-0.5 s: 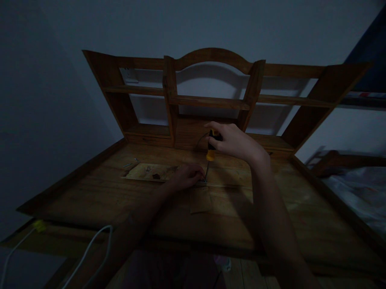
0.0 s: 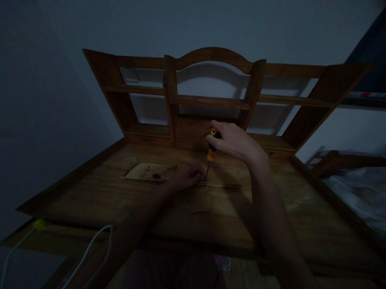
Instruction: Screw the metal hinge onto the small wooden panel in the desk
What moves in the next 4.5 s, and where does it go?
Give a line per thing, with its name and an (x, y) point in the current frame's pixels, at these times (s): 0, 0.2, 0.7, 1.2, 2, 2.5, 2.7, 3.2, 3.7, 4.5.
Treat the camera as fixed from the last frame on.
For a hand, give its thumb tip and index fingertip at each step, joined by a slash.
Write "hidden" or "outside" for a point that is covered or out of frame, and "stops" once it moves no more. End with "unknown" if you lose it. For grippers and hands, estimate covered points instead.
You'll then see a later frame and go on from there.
right hand: (209, 136)/(208, 132) (208, 136)/(203, 128) (209, 137)/(204, 128) (204, 136)/(207, 132) (209, 137)/(203, 130) (209, 135)/(207, 129) (206, 134)/(206, 130) (207, 136)/(202, 130) (209, 138)/(201, 128) (208, 136)/(205, 128)

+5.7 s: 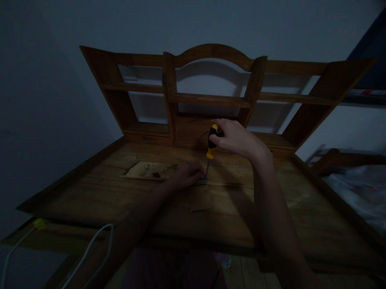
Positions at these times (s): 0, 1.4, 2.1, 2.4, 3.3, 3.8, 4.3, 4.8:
right hand: (212, 136)/(211, 131) (208, 135)/(207, 124) (213, 135)/(207, 125) (213, 135)/(205, 123) (207, 132)/(209, 132) (205, 131)/(212, 134) (207, 128)/(207, 130) (212, 127)/(210, 133)

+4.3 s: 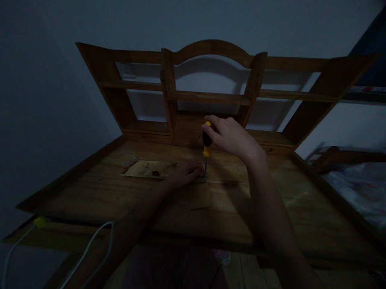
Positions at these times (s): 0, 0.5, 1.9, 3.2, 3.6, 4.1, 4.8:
right hand: (206, 126)/(206, 128) (210, 125)/(209, 131) (212, 127)/(210, 132) (211, 131)/(207, 126) (207, 130)/(210, 130) (211, 131)/(206, 126) (212, 133)/(203, 124)

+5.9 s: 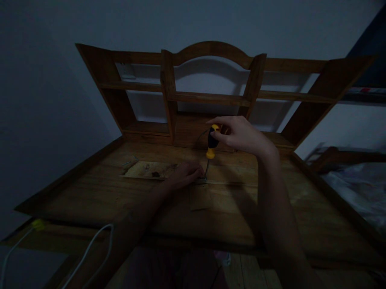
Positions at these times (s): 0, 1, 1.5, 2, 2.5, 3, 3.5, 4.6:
right hand: (213, 133)/(207, 127) (212, 133)/(204, 126) (213, 133)/(205, 126) (207, 131)/(210, 131) (204, 131)/(210, 132) (200, 131)/(208, 134) (207, 131)/(205, 131) (209, 131)/(209, 134)

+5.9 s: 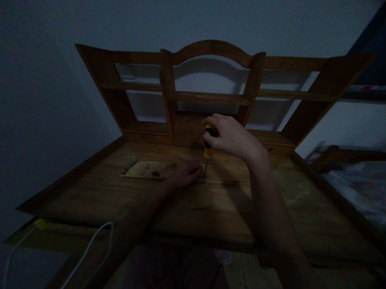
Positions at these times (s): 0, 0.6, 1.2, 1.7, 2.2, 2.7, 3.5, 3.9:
right hand: (206, 133)/(202, 129) (206, 131)/(204, 124) (206, 133)/(202, 120) (204, 131)/(205, 126) (200, 133)/(207, 130) (204, 133)/(203, 126) (207, 133)/(202, 126) (214, 135)/(203, 121)

